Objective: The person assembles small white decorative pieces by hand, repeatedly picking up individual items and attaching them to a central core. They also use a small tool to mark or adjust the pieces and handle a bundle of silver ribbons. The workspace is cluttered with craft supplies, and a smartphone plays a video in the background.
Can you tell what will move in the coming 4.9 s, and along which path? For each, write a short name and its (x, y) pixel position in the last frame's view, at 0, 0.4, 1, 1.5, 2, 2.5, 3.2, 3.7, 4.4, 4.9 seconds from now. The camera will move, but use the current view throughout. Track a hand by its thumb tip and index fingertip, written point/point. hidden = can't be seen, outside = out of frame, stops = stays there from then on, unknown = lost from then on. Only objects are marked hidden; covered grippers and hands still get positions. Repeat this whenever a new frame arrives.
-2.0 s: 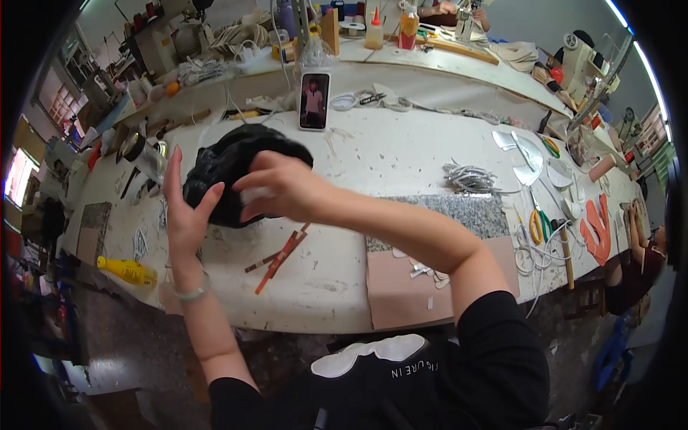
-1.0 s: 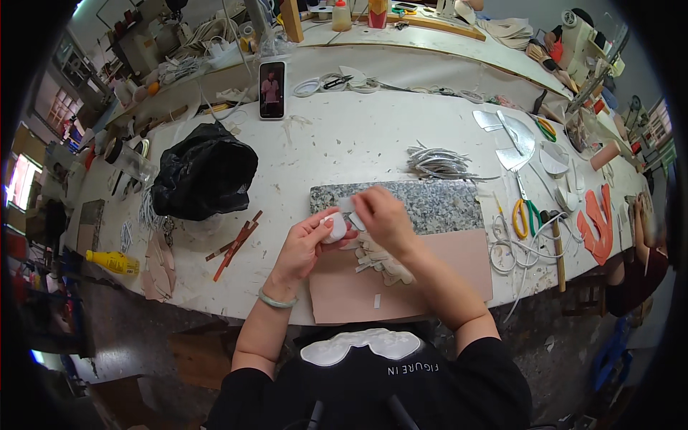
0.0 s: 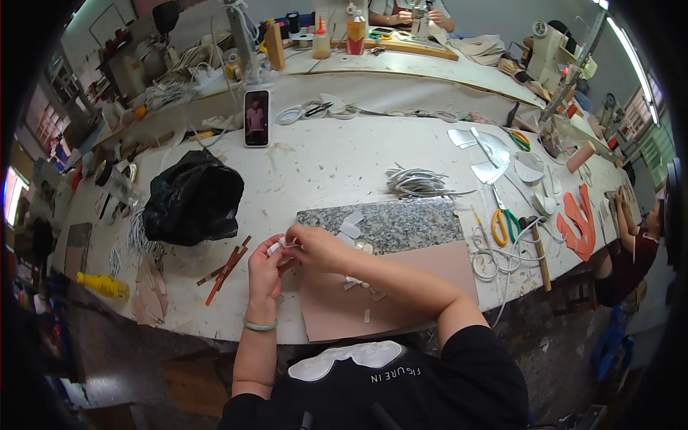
bunch of small white tabs: (282, 247) (285, 245) (290, 245) (278, 244) (292, 213) (304, 219) (305, 229) (312, 225) (320, 235) (318, 232)
left hand: (282, 246)/(282, 236) (281, 237)/(290, 232) (288, 236)/(298, 236) (285, 234)/(290, 233) (293, 214)/(294, 208) (309, 222)/(310, 215) (309, 219)/(319, 221) (323, 219)/(324, 222) (316, 234)/(327, 223) (318, 233)/(325, 227)
right hand: (292, 246)/(296, 239) (305, 235)/(304, 230) (300, 247)/(304, 237) (312, 214)/(317, 214) (309, 208)/(312, 211) (338, 191)/(341, 192) (321, 224)/(321, 219) (359, 195)/(358, 190) (325, 244)/(327, 236) (339, 230)/(329, 220)

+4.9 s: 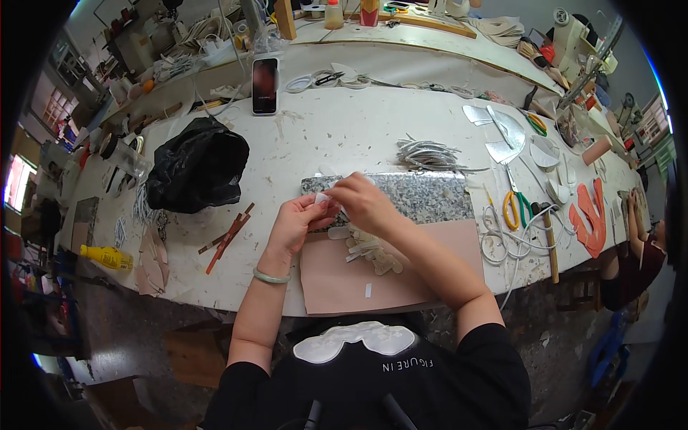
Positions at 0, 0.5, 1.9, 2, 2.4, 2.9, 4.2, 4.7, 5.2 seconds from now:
bunch of small white tabs: (323, 200) (331, 201) (365, 195) stops
thin silver strip: hidden hidden (430, 162) (430, 166) (377, 241) (378, 242) (377, 241) (385, 245) (396, 246)
left hand: (323, 201)/(330, 196) (329, 205)/(342, 200) (353, 218)/(351, 200) (354, 236)/(352, 222) (355, 257)/(350, 247) (352, 256)/(346, 248) (354, 246)/(354, 224) (347, 250)/(353, 239) (349, 252)/(355, 247)
right hand: (344, 199)/(334, 188) (339, 213)/(334, 202) (412, 158)/(414, 156) (414, 165)/(416, 161) (370, 247)/(370, 237) (375, 250)/(374, 239) (372, 243)/(364, 227) (377, 250)/(366, 235) (378, 256)/(365, 244)

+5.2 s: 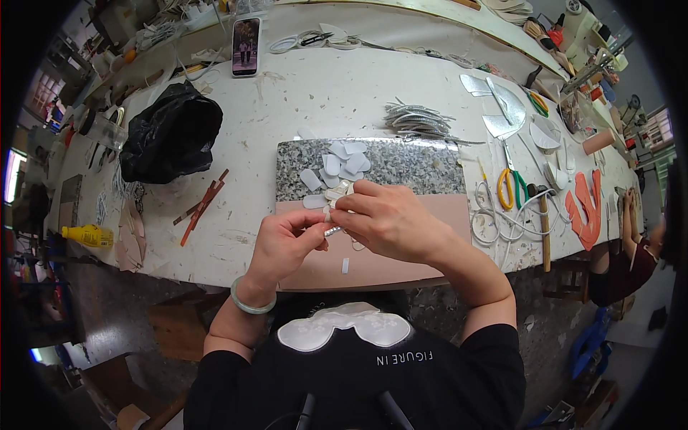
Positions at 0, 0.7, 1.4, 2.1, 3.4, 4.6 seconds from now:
thin silver strip: (375, 221) (391, 222) (399, 242) (388, 222) (382, 255) (392, 241)
beige oval tab: (327, 215) (329, 211) (351, 227) (336, 224) (349, 238) (354, 237)
left hand: (324, 224)/(331, 219) (317, 219)/(322, 204) (326, 235)/(340, 224) (332, 233)/(336, 212) (337, 243)/(344, 232) (312, 186)/(314, 180)
right hand: (355, 230)/(340, 216) (378, 234)/(379, 231) (360, 244)/(363, 218) (367, 236)/(372, 204) (363, 235)/(360, 245) (369, 241)/(365, 239)

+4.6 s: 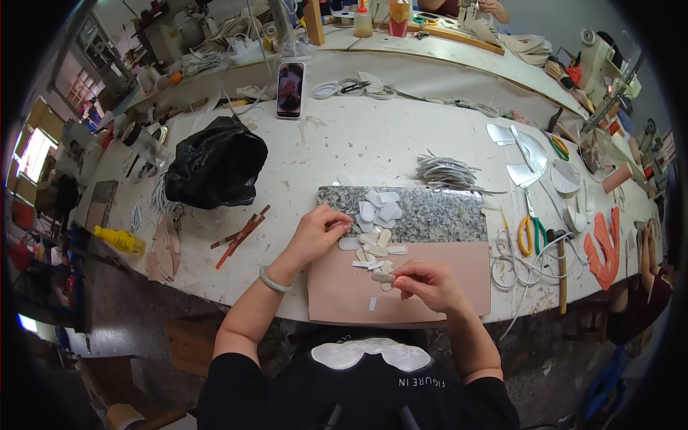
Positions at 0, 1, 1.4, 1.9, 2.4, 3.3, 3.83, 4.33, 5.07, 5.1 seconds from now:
thin silver strip: (417, 283) (401, 281) (400, 280) (394, 281) (386, 282) (371, 156) (371, 175) (379, 178) stops
beige oval tab: (383, 277) (367, 277) (367, 274) (373, 275) (367, 280) (352, 153) (349, 178) stops
small white tab: (346, 224) (366, 275) (365, 272) (372, 273) (366, 279) (351, 153) (348, 179) hidden hidden hidden
left hand: (347, 228)/(348, 223) (358, 263)/(373, 260) (365, 274)/(375, 262) (368, 272)/(376, 259) (363, 279)/(370, 275) (341, 176)/(337, 169) (337, 185)/(331, 175) (322, 183)/(319, 175) (316, 184)/(315, 174) (315, 182)/(313, 172)
right hand: (396, 281)/(393, 280) (384, 281)/(385, 277) (383, 280)/(387, 275) (383, 279)/(387, 277) (379, 284)/(383, 278) (367, 159)/(369, 156) (367, 178)/(367, 172) (433, 167)/(431, 156) (452, 196)/(453, 190) (453, 198)/(455, 192)

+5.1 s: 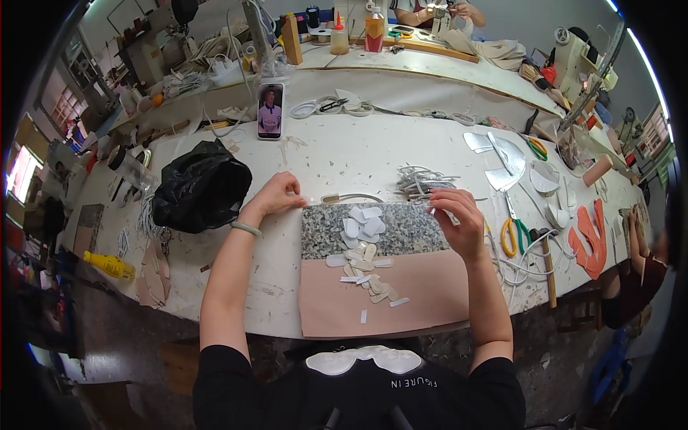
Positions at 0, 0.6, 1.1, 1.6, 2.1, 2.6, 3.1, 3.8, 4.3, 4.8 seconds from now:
bunch of small white tabs: (363, 225) (365, 221) (368, 241) stops
thin silver strip: (432, 209) (389, 226) (396, 251) (387, 284) (384, 273) (381, 274) (388, 280) (381, 289) (390, 287) (398, 272)
beige oval tab: hidden hidden hidden hidden hidden (354, 275) (362, 275) (362, 281) (367, 283) (360, 278)
left hand: (299, 201)/(296, 192) (363, 242)/(359, 218) (354, 268)/(353, 249) (362, 289)/(366, 277) (348, 282)/(345, 273) (349, 277)/(348, 269) (359, 274)/(363, 273) (360, 276)/(363, 283) (358, 276)/(365, 285) (356, 285)/(354, 276)
right hand: (434, 209)/(435, 204) (386, 230)/(374, 215) (396, 250)/(391, 242) (379, 290)/(384, 279) (379, 278)/(383, 264) (378, 277)/(376, 259) (385, 279)/(371, 269) (373, 285)/(369, 254) (379, 282)/(382, 253) (387, 273)/(378, 260)

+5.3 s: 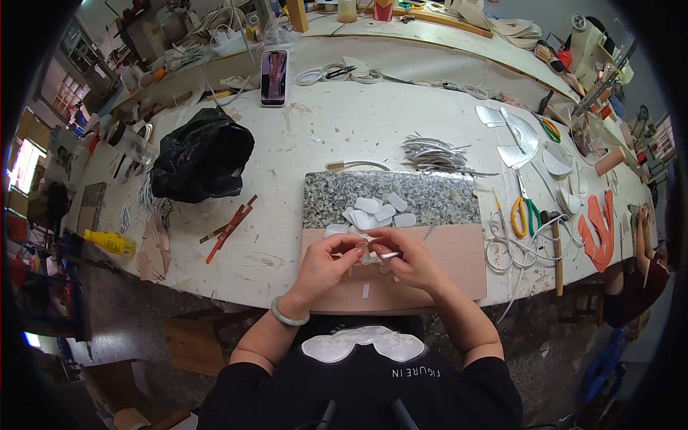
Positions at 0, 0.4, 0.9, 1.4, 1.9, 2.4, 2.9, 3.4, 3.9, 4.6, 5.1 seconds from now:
thin silver strip: (392, 255) (390, 256) (373, 258) (406, 244) (401, 269) (404, 267) (397, 267) (383, 246) (383, 255) (379, 259) (378, 261)
beige oval tab: (363, 247) (351, 250) (356, 238) (362, 240) (363, 257) (373, 258) (369, 257) (367, 253) (364, 256) (364, 261) (365, 262)
left hand: (360, 251)/(363, 240) (349, 236)/(351, 231) (354, 244)/(361, 242) (348, 244)/(356, 240) (351, 258)/(371, 248) (362, 260)/(368, 252) (359, 256)/(357, 245) (359, 257)/(361, 244) (358, 261)/(364, 250) (360, 262)/(364, 259) (361, 263)/(366, 260)
right hand: (381, 257)/(371, 236) (387, 256)/(375, 238) (377, 255)/(365, 238) (384, 241)/(383, 239) (381, 263)/(380, 254) (401, 250)/(394, 241) (376, 267)/(370, 246) (386, 253)/(376, 246) (381, 254)/(377, 255) (380, 257)/(376, 258) (373, 267)/(377, 256)

